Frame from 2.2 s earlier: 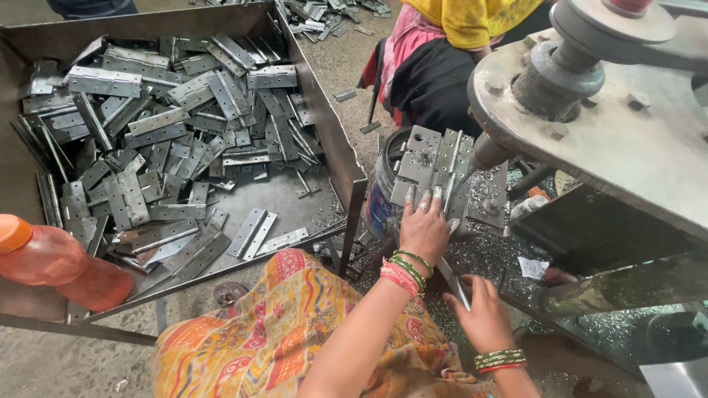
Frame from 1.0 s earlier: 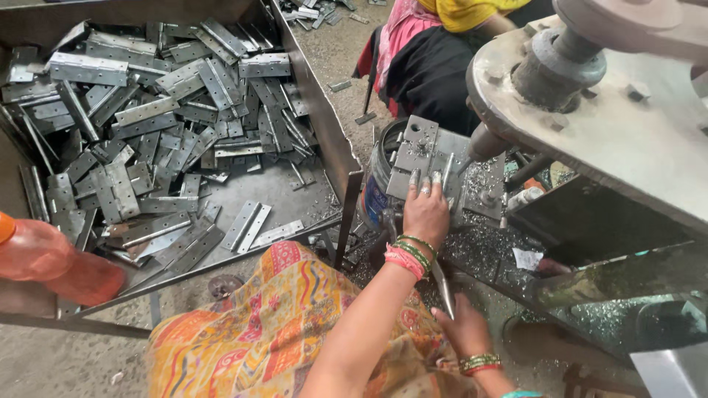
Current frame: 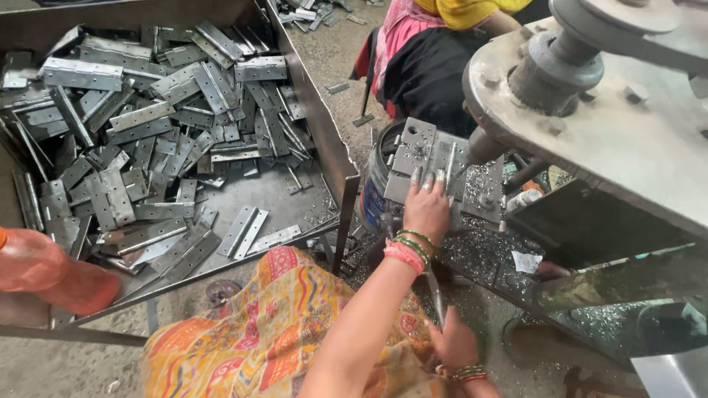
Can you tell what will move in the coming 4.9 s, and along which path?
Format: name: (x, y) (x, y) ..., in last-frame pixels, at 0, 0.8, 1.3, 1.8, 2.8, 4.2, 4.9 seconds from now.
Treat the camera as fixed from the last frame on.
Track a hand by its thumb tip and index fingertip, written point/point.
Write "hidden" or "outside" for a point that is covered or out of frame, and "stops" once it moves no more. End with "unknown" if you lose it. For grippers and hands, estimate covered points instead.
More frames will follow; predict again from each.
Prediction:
metal drill press lever: (436, 296) (450, 277) (461, 302) (463, 295) (444, 295) (449, 278) (463, 277)
steel hinge: (448, 166) (450, 162) (454, 220) (438, 196) (452, 185) (453, 161) (455, 158)
left hand: (444, 202)/(442, 194) (441, 204)/(439, 203) (471, 237)/(469, 232) (450, 229)/(427, 203) (453, 207)/(443, 197) (445, 200)/(441, 190) (274, 212)/(270, 207)
right hand: (426, 318)/(448, 310) (448, 297)/(470, 287) (481, 284)/(501, 271) (478, 284)/(497, 273) (434, 318)/(456, 303) (437, 311)/(462, 299) (467, 296)/(488, 277)

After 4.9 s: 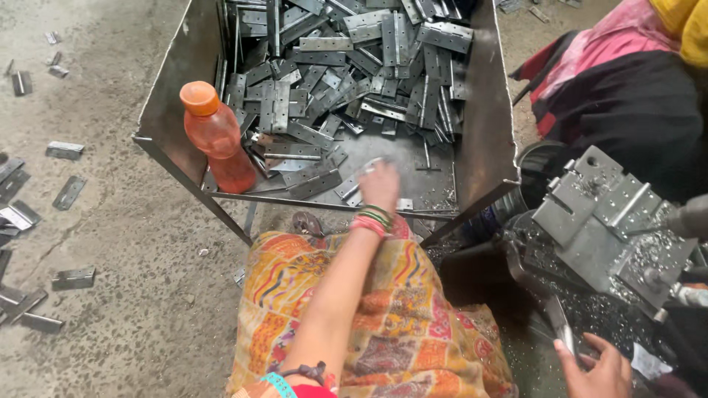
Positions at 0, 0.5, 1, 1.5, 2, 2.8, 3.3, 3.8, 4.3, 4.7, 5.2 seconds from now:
metal drill press lever: (560, 324) (560, 315) (552, 318) (561, 325) (561, 320) (534, 324) (542, 313) (538, 319) (555, 326) (562, 354) (565, 347)
steel hinge: (355, 186) (369, 176) (456, 203) (606, 248) (612, 237) (611, 221) (624, 205) (627, 197) (603, 231) (619, 275) (596, 230)
left hand: (394, 174)/(392, 167) (380, 184)/(374, 175) (404, 181)/(408, 173) (589, 281)/(582, 244) (595, 280)/(581, 249) (595, 241)/(586, 228) (592, 235)/(592, 221) (591, 229)/(588, 220) (570, 269)/(570, 261) (617, 295)/(618, 289) (580, 261)/(565, 232)
right hand: (557, 345)/(592, 339) (561, 345)/(594, 339) (549, 339)/(578, 332) (544, 338)/(576, 333) (540, 330)/(575, 333) (512, 346)/(538, 347) (513, 341)/(544, 345) (510, 343)/(538, 348) (557, 339)/(588, 341) (599, 350)/(635, 353) (588, 348)/(624, 348)

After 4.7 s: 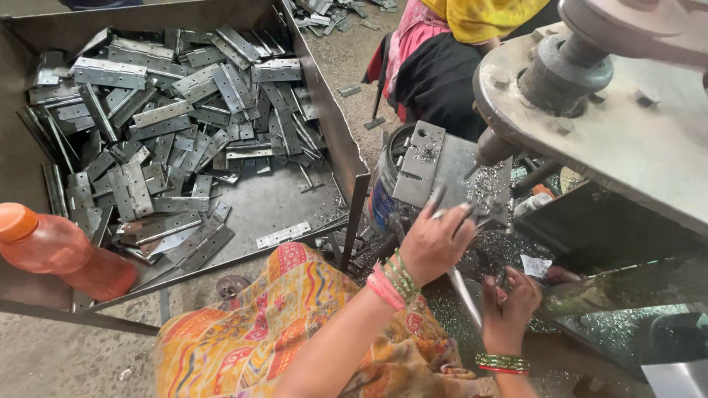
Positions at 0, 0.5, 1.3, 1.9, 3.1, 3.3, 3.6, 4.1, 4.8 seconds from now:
metal drill press lever: (465, 296) (465, 289) (459, 270) (452, 273) (478, 271) (481, 268) (472, 267) (463, 276) (460, 279)
steel hinge: (459, 216) (443, 186) (453, 178) (455, 163) (462, 154) stops
steel hinge: (202, 247) (202, 247) (202, 247) (202, 247) (202, 247) (202, 247) (218, 246) (435, 189) (458, 188)
left hand: (467, 231)/(466, 226) (444, 216)/(427, 197) (449, 207)/(444, 196) (448, 198)/(446, 190) (282, 215)/(281, 205) (199, 238)/(192, 235) (219, 242)/(219, 240) (433, 228)/(429, 199) (449, 224)/(447, 209)
right hand: (486, 280)/(509, 269) (477, 282)/(501, 269) (444, 303)/(468, 291) (440, 302)/(463, 294) (475, 274)/(496, 260) (475, 267)/(497, 256) (469, 272)/(487, 258) (459, 287)/(479, 270) (447, 304)/(472, 289)

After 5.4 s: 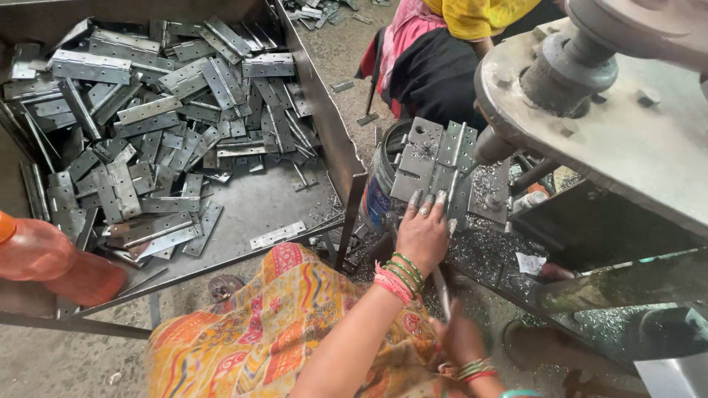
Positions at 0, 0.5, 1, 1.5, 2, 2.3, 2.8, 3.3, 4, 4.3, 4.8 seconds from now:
metal drill press lever: (441, 292) (449, 279) (455, 274) (453, 273) (453, 275) (464, 295) (464, 295) (452, 281) (443, 288) (453, 280) (456, 286)
steel hinge: (451, 190) (451, 181) (457, 167) (455, 157) (452, 181) (461, 231) (439, 189) (449, 198) (450, 178) (450, 184) (449, 190)
left hand: (448, 225)/(441, 213) (448, 209)/(442, 201) (452, 198)/(448, 190) (448, 189)/(446, 184) (445, 221)/(444, 214) (454, 245)/(458, 235) (434, 208)/(429, 187) (447, 234)/(441, 210) (445, 204)/(443, 194) (441, 218)/(438, 211) (459, 237)/(447, 213)
right hand: (436, 315)/(459, 304) (438, 308)/(462, 298) (442, 304)/(466, 296) (443, 306)/(467, 299) (456, 289)/(482, 275) (475, 280)/(504, 265) (478, 282)/(510, 268) (455, 292)/(483, 274) (436, 308)/(457, 297) (439, 307)/(462, 293) (442, 306)/(464, 297)

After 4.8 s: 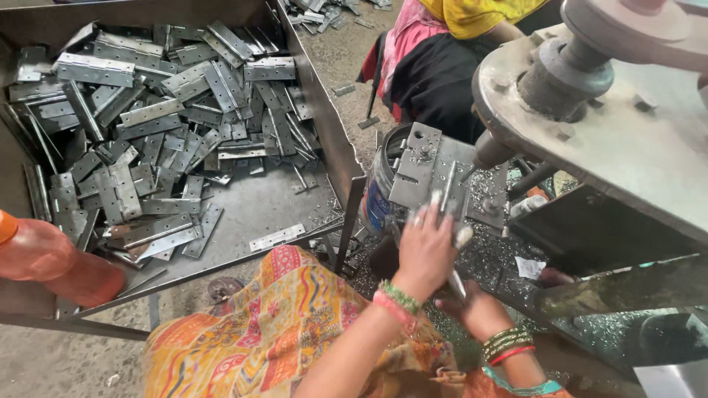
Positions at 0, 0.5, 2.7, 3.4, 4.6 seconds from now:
metal drill press lever: (456, 283) (438, 289) (465, 262) (459, 262) (444, 283)
steel hinge: (448, 187) (447, 179) (456, 151) stops
steel hinge: (158, 232) (158, 232) (181, 232) (449, 193) (453, 186)
left hand: (459, 233)/(447, 210) (438, 217)/(437, 206) (215, 237)/(208, 222) (454, 224)/(441, 201) (452, 212)/(441, 197)
right hand: (441, 302)/(464, 294) (430, 317)/(452, 310) (472, 268)/(488, 255) (461, 272)/(476, 258) (436, 309)/(460, 287)

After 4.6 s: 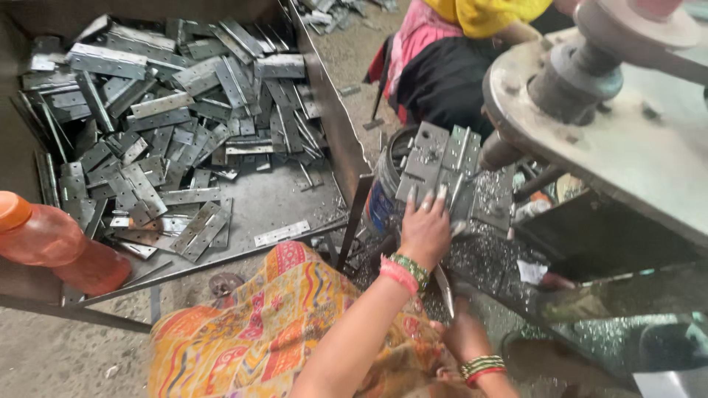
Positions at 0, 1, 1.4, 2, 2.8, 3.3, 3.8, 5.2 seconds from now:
metal drill press lever: (444, 291) (441, 292) (444, 293) (471, 292) (473, 286) (452, 281) (455, 277) (458, 278)
steel hinge: (455, 196) (458, 169) (461, 157) (454, 214) (449, 191) (455, 193) (455, 179) (468, 158)
left hand: (453, 220)/(443, 204) (453, 208)/(448, 195) (451, 187)/(448, 180) (449, 248)/(451, 231) (448, 205)/(428, 184) (452, 218)/(445, 200) (452, 206)/(446, 193) (432, 204)/(440, 192)
right hand: (435, 317)/(460, 296) (430, 325)/(455, 307) (432, 317)/(455, 310) (479, 268)/(503, 255) (485, 273)/(509, 260) (444, 303)/(470, 283) (441, 308)/(466, 292) (446, 308)/(472, 300)

